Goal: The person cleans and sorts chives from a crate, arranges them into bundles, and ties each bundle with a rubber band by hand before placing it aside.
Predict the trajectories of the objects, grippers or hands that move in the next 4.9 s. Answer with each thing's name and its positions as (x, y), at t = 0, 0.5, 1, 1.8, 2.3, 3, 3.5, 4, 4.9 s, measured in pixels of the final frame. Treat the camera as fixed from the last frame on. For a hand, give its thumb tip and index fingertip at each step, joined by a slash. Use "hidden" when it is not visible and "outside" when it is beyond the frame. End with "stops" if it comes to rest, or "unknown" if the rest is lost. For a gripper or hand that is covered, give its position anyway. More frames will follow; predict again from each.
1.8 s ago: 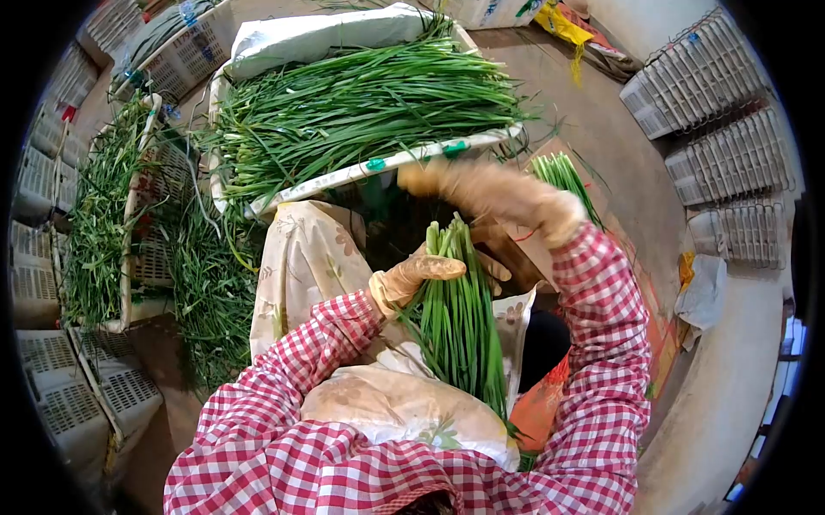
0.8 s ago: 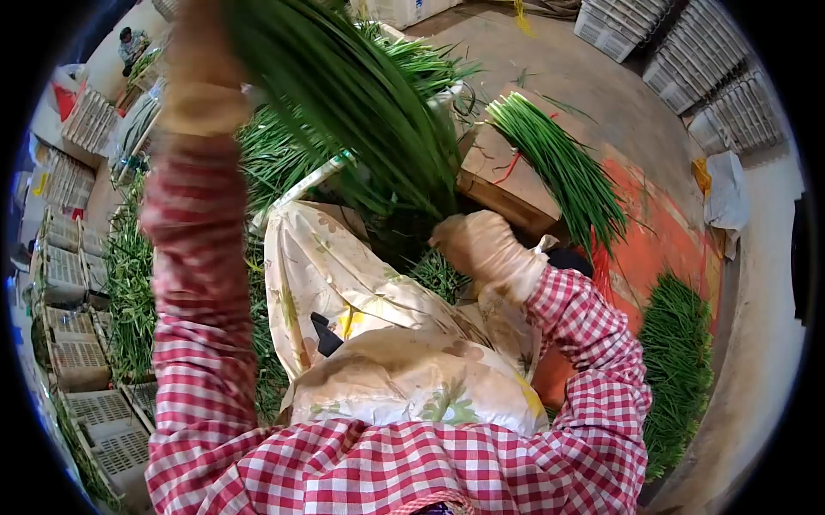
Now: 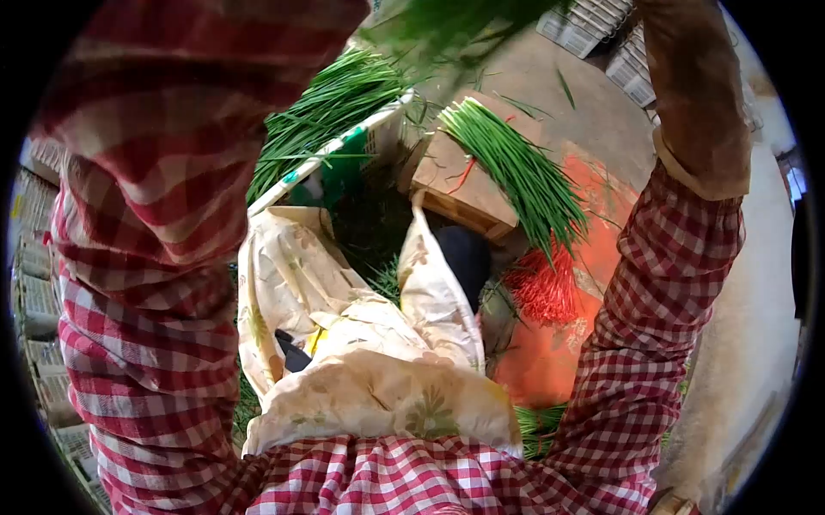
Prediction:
handful of green chives: (458, 26) (561, 121) (585, 152) (496, 138) (505, 129) hidden hidden hidden hidden
large bundle of green chives: (516, 167) (516, 167) (516, 167) (516, 167) (508, 142) (502, 139) (510, 132) (507, 134) (502, 141)

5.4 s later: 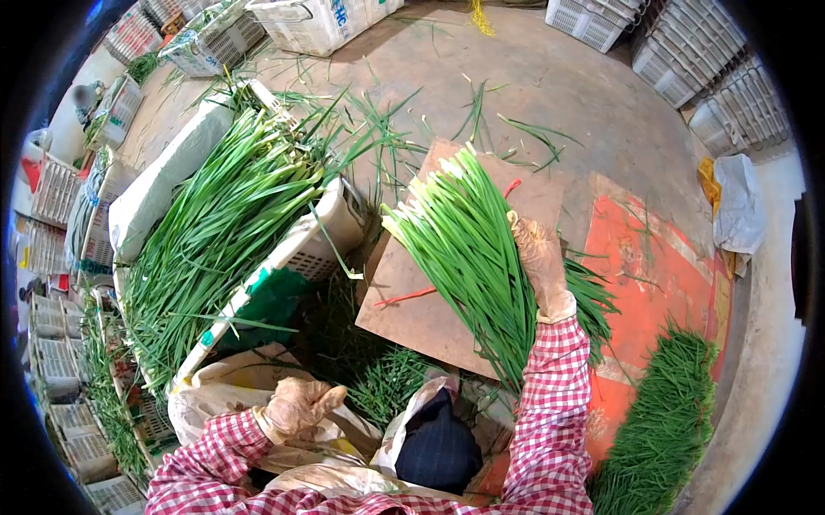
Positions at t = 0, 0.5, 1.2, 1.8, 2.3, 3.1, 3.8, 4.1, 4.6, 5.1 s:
large bundle of green chives: (483, 257) (487, 258) (489, 262) (489, 265) (491, 267) (484, 279) (498, 273) (495, 277) (509, 276) (491, 279)
red tie band: (410, 296) (410, 296) (410, 296) (410, 296) (410, 296) (410, 296) (410, 296) (410, 296) (410, 296) (490, 198)
left hand: (340, 395)/(331, 400) (455, 252)/(463, 234) (465, 177)/(462, 193) (253, 161)/(275, 155) (425, 186)/(413, 198) (262, 396)/(258, 388) (503, 232)/(500, 221) (498, 231)/(493, 219) (495, 229)/(492, 216) (496, 228)/(477, 222)
right hand: (511, 215)/(509, 239) (513, 218)/(498, 232) (511, 227)/(499, 229) (489, 246)/(498, 220) (475, 255)/(495, 220) (498, 239)/(503, 222) (475, 257)/(496, 227) (504, 179)/(511, 185) (557, 43)/(567, 58) (499, 181)/(504, 187)

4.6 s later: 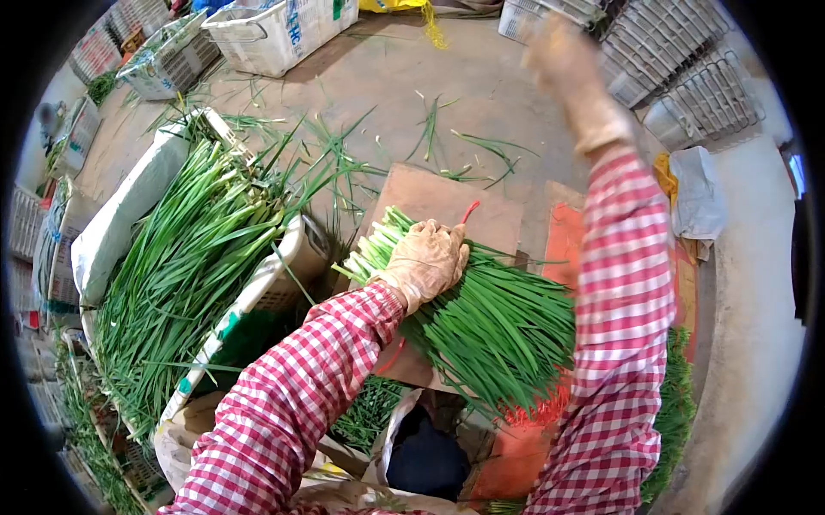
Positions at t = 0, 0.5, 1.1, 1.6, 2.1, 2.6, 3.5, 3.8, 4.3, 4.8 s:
large bundle of green chives: (474, 299) (457, 303) (450, 304) (450, 304) (442, 307) (443, 310) (448, 317) (447, 324) (458, 331) (462, 333)
red tie band: (392, 357) (452, 227) (458, 238) (453, 228) (402, 368) (411, 377) (397, 376) (440, 351) (426, 285) (431, 279)
left hand: (458, 256)/(454, 242) (458, 254)/(439, 248) (375, 367)/(385, 358) (402, 369)/(412, 352) (349, 392)/(363, 388) (402, 363)/(422, 349) (399, 408)/(403, 404) (435, 367)/(442, 367) (425, 301)/(430, 310) (432, 290)/(438, 299)
right hand: (519, 68)/(527, 81) (457, 204)/(463, 210) (460, 202)/(451, 204) (459, 203)/(449, 205) (433, 222)/(431, 226) (428, 234)/(422, 238) (429, 241)/(424, 251) (421, 265)/(430, 265) (427, 275)/(422, 263) (434, 278)/(421, 278)

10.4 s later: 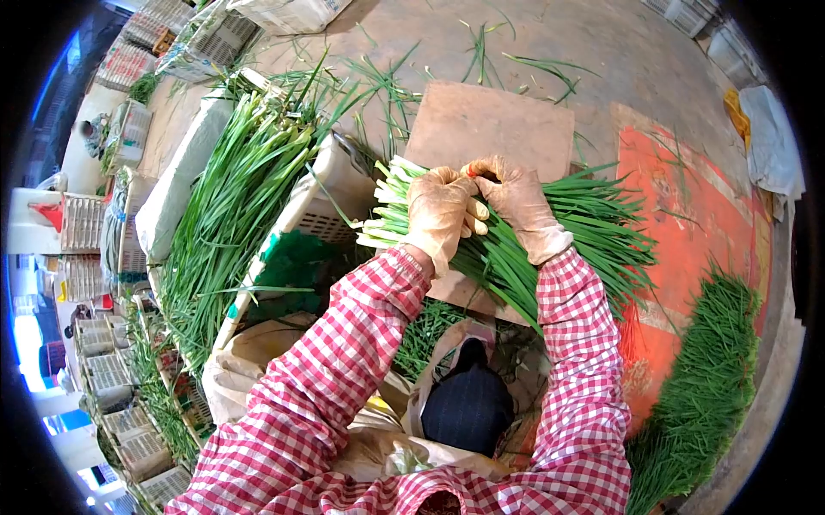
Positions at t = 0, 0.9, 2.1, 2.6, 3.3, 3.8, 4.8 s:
large bundle of green chives: (503, 232) (501, 233) (517, 262) (524, 263) (518, 204) (646, 171) (615, 132)
red tie band: (469, 175) (464, 188) (476, 274) (466, 254) (455, 233) (459, 215) (463, 213)
left hand: (475, 178)/(476, 187) (465, 188)/(454, 173) (438, 314)/(420, 224) (473, 286)/(478, 246) (452, 173)/(442, 188) (413, 133)/(493, 135) (437, 168)/(451, 172)
right hand: (473, 179)/(470, 168) (469, 181)/(466, 185) (499, 252)/(500, 250) (482, 252)/(489, 249) (448, 272)/(437, 265) (455, 283)/(462, 241) (458, 267)/(455, 235)

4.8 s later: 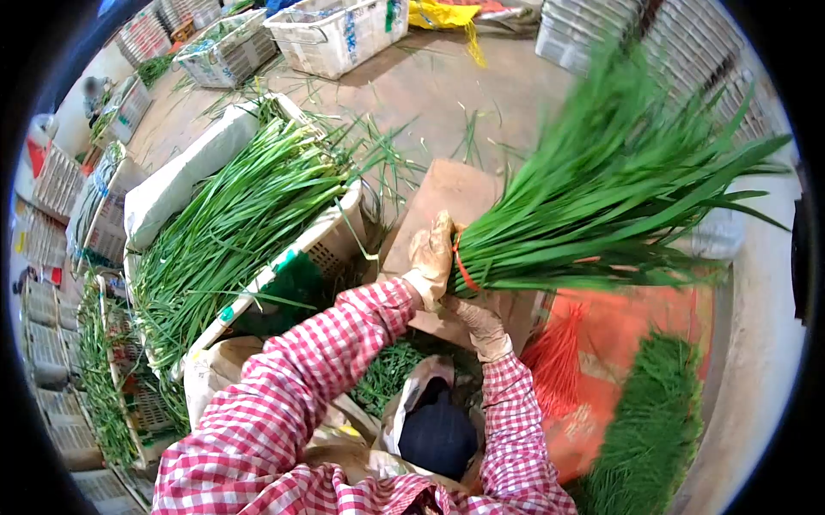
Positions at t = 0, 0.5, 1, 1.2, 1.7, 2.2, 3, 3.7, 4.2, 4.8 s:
large bundle of green chives: (574, 212) (499, 265) (493, 268) (493, 266) (496, 271) (482, 250) (484, 369) (511, 452) (628, 497) (628, 497)
red tie band: (459, 260) (454, 269) (460, 273) (458, 272) (462, 287) (466, 302) (558, 463) outside outside hidden
left hand: (448, 224)/(453, 229) (442, 213)/(453, 226) (444, 226)/(460, 237) (439, 219)/(456, 216) (456, 328)/(444, 246) (457, 309)/(447, 266) (538, 453)/(586, 446) (518, 392)/(581, 378) (458, 353)/(495, 331) (524, 488)/(555, 474)
right hand: (450, 300)/(448, 277) (433, 317)/(449, 309) (462, 305)/(468, 307) (467, 276)/(470, 271) (477, 253)/(457, 267) (459, 328)/(456, 330) outside/(627, 474) outside (618, 513)/(612, 511) (472, 468)/(468, 467)

